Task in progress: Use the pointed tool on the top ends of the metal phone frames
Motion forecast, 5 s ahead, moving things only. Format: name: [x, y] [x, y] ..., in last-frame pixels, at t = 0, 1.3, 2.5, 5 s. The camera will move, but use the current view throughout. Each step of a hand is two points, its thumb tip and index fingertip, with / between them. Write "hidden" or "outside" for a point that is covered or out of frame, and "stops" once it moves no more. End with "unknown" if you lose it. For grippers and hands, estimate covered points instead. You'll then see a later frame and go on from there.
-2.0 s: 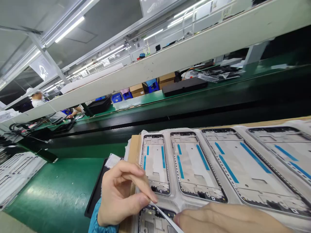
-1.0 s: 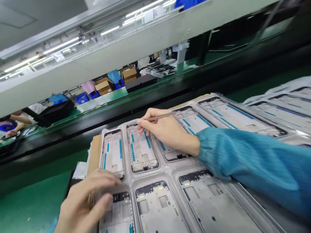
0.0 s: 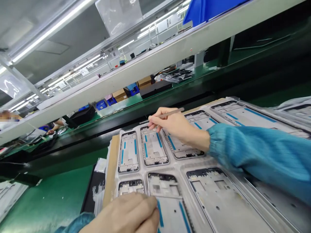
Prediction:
metal tweezers: [163, 116] [206, 180] [207, 186] [204, 156]
metal phone frame: [170, 207] [178, 214] [175, 212] [172, 192]
left hand: [152, 225]/[165, 217] [151, 226]/[164, 179] [151, 220]/[166, 177] [98, 182]/[93, 188]
right hand: [145, 119]/[154, 122] [173, 179]/[181, 189] [175, 179]/[182, 192] [167, 157]/[175, 168]

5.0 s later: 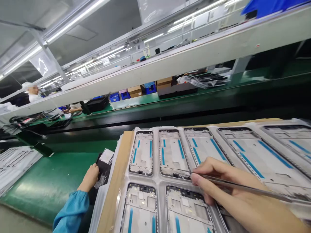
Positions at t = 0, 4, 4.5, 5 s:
metal tweezers: [248, 188] hidden [280, 134] [296, 164]
left hand: [102, 170]/[97, 175] [121, 170]/[115, 156] [119, 161]/[122, 163] outside

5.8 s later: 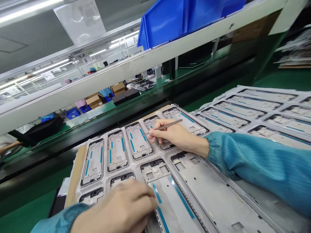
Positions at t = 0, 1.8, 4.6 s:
metal tweezers: [164, 126] [182, 168] hidden
metal phone frame: [173, 201] [151, 181] [143, 183]
left hand: [147, 200]/[161, 203] [149, 202]/[152, 165] [62, 215]/[60, 211]
right hand: [146, 135]/[154, 136] [157, 169]/[163, 177] unknown

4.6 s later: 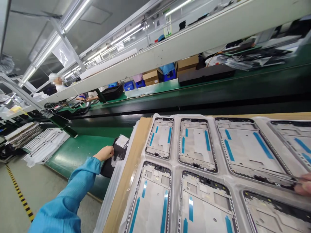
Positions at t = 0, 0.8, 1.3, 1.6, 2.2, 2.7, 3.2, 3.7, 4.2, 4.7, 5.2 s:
left hand: [117, 155]/[116, 152] [120, 153]/[118, 150] [117, 139]/[114, 142] [141, 121]/[140, 122] [231, 166]/[223, 160] [237, 174]/[233, 162] [241, 178]/[236, 172] [244, 182]/[239, 175] [250, 188]/[243, 179] [251, 189]/[244, 177] [244, 186]/[240, 177]

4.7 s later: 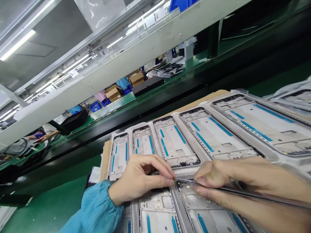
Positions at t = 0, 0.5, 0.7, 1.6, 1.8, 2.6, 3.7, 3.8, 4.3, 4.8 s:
metal tweezers: [248, 194] [253, 184] [252, 182] [302, 116] outside outside outside outside outside outside
left hand: [181, 187]/[173, 179] [178, 186]/[172, 181] [180, 185]/[174, 180] [167, 176]/[175, 163] [190, 197]/[220, 186] unknown
right hand: [189, 180]/[216, 200] [195, 181]/[208, 192] [195, 182]/[210, 192] [236, 135]/[258, 136] [254, 123]/[276, 130] [260, 131]/[277, 135] [291, 197]/outside [294, 201]/outside [293, 196]/outside [297, 189]/outside

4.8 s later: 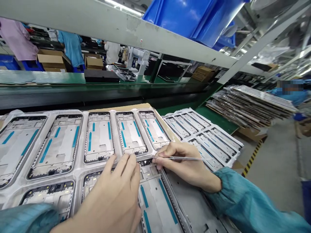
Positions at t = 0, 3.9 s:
metal tweezers: [175, 158] [202, 144]
metal phone frame: [155, 199] [144, 195]
right hand: [154, 162]/[165, 165] [158, 147]/[168, 147]

